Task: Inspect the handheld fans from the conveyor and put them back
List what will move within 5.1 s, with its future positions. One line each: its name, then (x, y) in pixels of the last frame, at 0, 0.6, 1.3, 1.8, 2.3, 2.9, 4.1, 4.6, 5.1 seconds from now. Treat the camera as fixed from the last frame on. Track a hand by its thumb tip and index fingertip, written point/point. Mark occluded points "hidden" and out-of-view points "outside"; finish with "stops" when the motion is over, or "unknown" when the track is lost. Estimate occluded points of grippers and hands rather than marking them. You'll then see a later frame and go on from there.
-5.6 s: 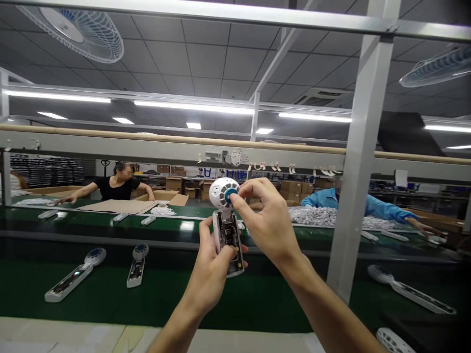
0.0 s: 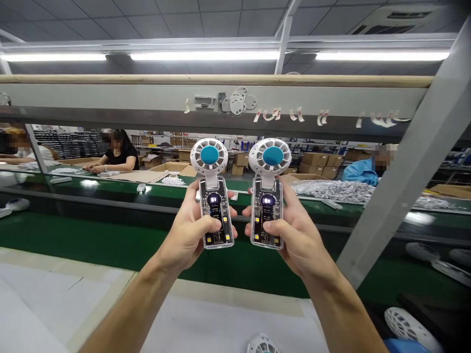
white handheld fan with teal center: (213, 194) (208, 198) (184, 207) (149, 199) (177, 201) (219, 236) (186, 246) stops
white handheld fan with teal center: (268, 194) (268, 196) (316, 221) (280, 213) (265, 210) (243, 251) (145, 237) stops
white handheld fan with teal center: (440, 265) (440, 265) (440, 265) (440, 265) (440, 265) (440, 265) (440, 265) (310, 248) (276, 276)
left hand: (225, 221)/(214, 182) (227, 217)/(217, 185) (220, 205)/(211, 207) (178, 185)/(172, 191) (197, 192)/(188, 198) (223, 228)/(219, 222) (224, 258)/(226, 253) (224, 259)/(227, 254) (227, 245)/(224, 239)
right hand: (260, 220)/(268, 174) (261, 214)/(265, 177) (291, 210)/(295, 207) unknown

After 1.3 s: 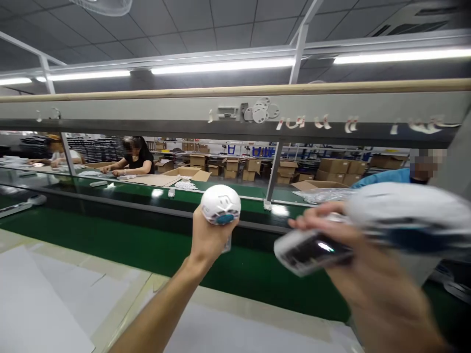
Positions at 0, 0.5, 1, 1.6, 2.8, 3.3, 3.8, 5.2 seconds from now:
white handheld fan with teal center: (222, 214) (181, 204) (203, 207) (239, 244) (205, 252) stops
white handheld fan with teal center: (361, 235) (309, 224) (289, 220) (263, 262) (166, 240) stops
white handheld fan with teal center: outside outside outside outside outside (345, 265) (320, 289) (216, 255)
left hand: (240, 212)/(230, 213) (201, 191)/(194, 197) (217, 198)/(207, 204) (239, 236)/(234, 229) (240, 268)/(242, 262) (239, 268)/(242, 264) (242, 254)/(239, 247) (257, 275)/(249, 262)

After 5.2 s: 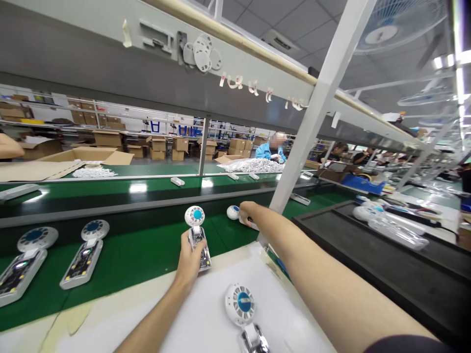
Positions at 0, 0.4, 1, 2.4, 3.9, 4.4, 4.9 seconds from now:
white handheld fan with teal center: (197, 237) (200, 242) (224, 227) (219, 153) (106, 165) (177, 183) (169, 230)
white handheld fan with teal center: hidden (211, 185) (249, 160) (266, 148) hidden (266, 179) (220, 216)
left hand: (205, 238)/(196, 231) (202, 242)/(191, 230) (205, 244)/(191, 231) (205, 182)/(179, 158) (140, 161)/(131, 173) (160, 189)/(143, 173) (161, 220)/(153, 205)

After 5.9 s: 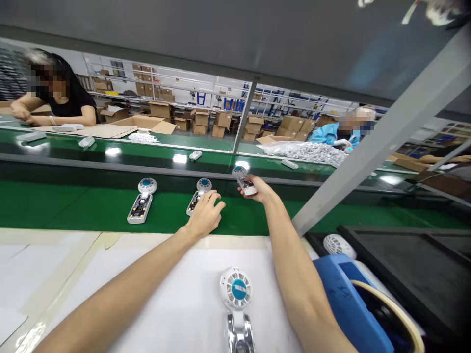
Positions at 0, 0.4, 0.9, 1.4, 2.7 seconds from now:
white handheld fan with teal center: (244, 180) (252, 135) (268, 107) (289, 94) hidden
right hand: (243, 179)/(240, 184) (244, 161)/(245, 149) (248, 155)/(254, 120) (257, 150)/(261, 112) (256, 146)/(254, 113)

